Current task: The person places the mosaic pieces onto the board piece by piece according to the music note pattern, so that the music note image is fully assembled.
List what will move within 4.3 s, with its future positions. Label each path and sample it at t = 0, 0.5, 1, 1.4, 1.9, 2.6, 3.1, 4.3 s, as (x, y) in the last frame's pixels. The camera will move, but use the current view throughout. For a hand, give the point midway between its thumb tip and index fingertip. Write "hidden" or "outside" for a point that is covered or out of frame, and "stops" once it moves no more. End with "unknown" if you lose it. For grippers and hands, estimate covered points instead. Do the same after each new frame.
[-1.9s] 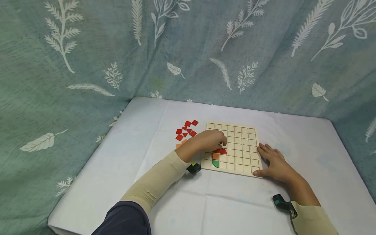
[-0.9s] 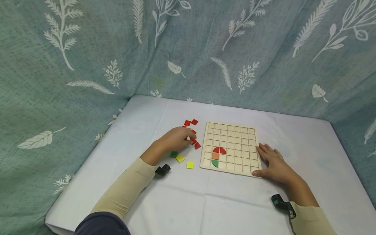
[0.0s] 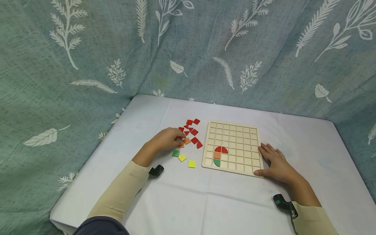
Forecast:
yellow square tile: (182, 157) (182, 157) (182, 157) (184, 155) (199, 149) (221, 153) (226, 156) (225, 156)
left hand: (177, 141) (177, 151) (176, 158) (178, 156) (192, 150) (214, 155) (218, 157) (221, 156)

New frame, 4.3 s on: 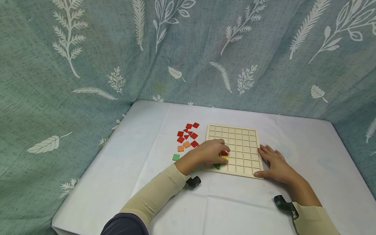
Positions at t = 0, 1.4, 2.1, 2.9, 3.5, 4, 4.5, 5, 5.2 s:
yellow square tile: (192, 168) (192, 168) (192, 168) (207, 161) (219, 159) (224, 163) stops
left hand: (220, 158) (195, 157) (185, 168) (199, 162) (210, 161) (212, 164) (215, 167) (216, 168) (219, 169)

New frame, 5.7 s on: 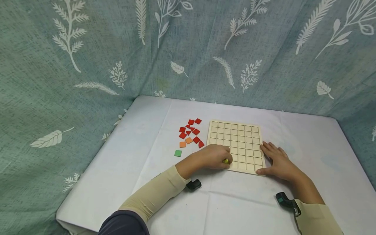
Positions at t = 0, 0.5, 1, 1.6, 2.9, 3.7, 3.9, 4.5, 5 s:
red quarter-circle tile: (201, 144) (201, 144) (201, 144) (201, 144) (200, 144) (199, 146) (198, 146) (200, 145) (209, 144)
left hand: (221, 166) (221, 164) (209, 159) (192, 150) (193, 146) (192, 148) (190, 149) (194, 146) (202, 143)

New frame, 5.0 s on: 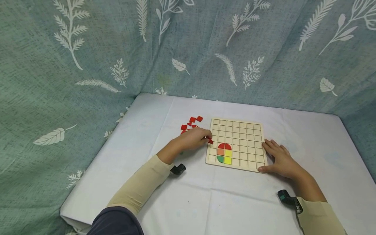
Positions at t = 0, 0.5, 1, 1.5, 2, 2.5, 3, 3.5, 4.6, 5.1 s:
red quarter-circle tile: (210, 142) (220, 143) (229, 153) (234, 159) stops
left hand: (203, 141) (213, 144) (223, 152) (231, 157) (232, 161) (231, 164) (230, 163) (229, 163) (208, 144) (190, 142)

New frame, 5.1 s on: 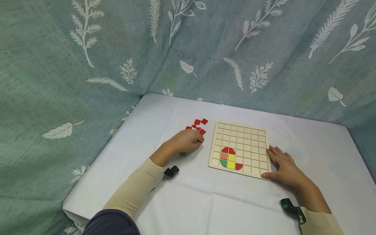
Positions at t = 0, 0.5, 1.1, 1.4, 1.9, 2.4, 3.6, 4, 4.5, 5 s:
orange square tile: (188, 144) (188, 144) (188, 144) (188, 144) (188, 144) (188, 144) (207, 144) (223, 148) (237, 155) (241, 159)
left hand: (194, 144) (183, 137) (183, 139) (184, 141) (183, 143) (182, 144) (200, 144) (214, 148) (227, 155) (231, 158)

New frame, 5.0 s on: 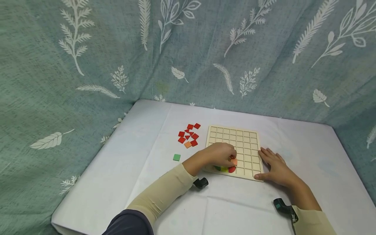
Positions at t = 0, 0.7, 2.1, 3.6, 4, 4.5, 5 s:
green square tile: (177, 157) (177, 157) (177, 157) (177, 157) (177, 157) (179, 157) (187, 154)
left hand: (224, 162) (224, 162) (222, 160) (174, 156) (170, 158) (171, 159) (179, 156)

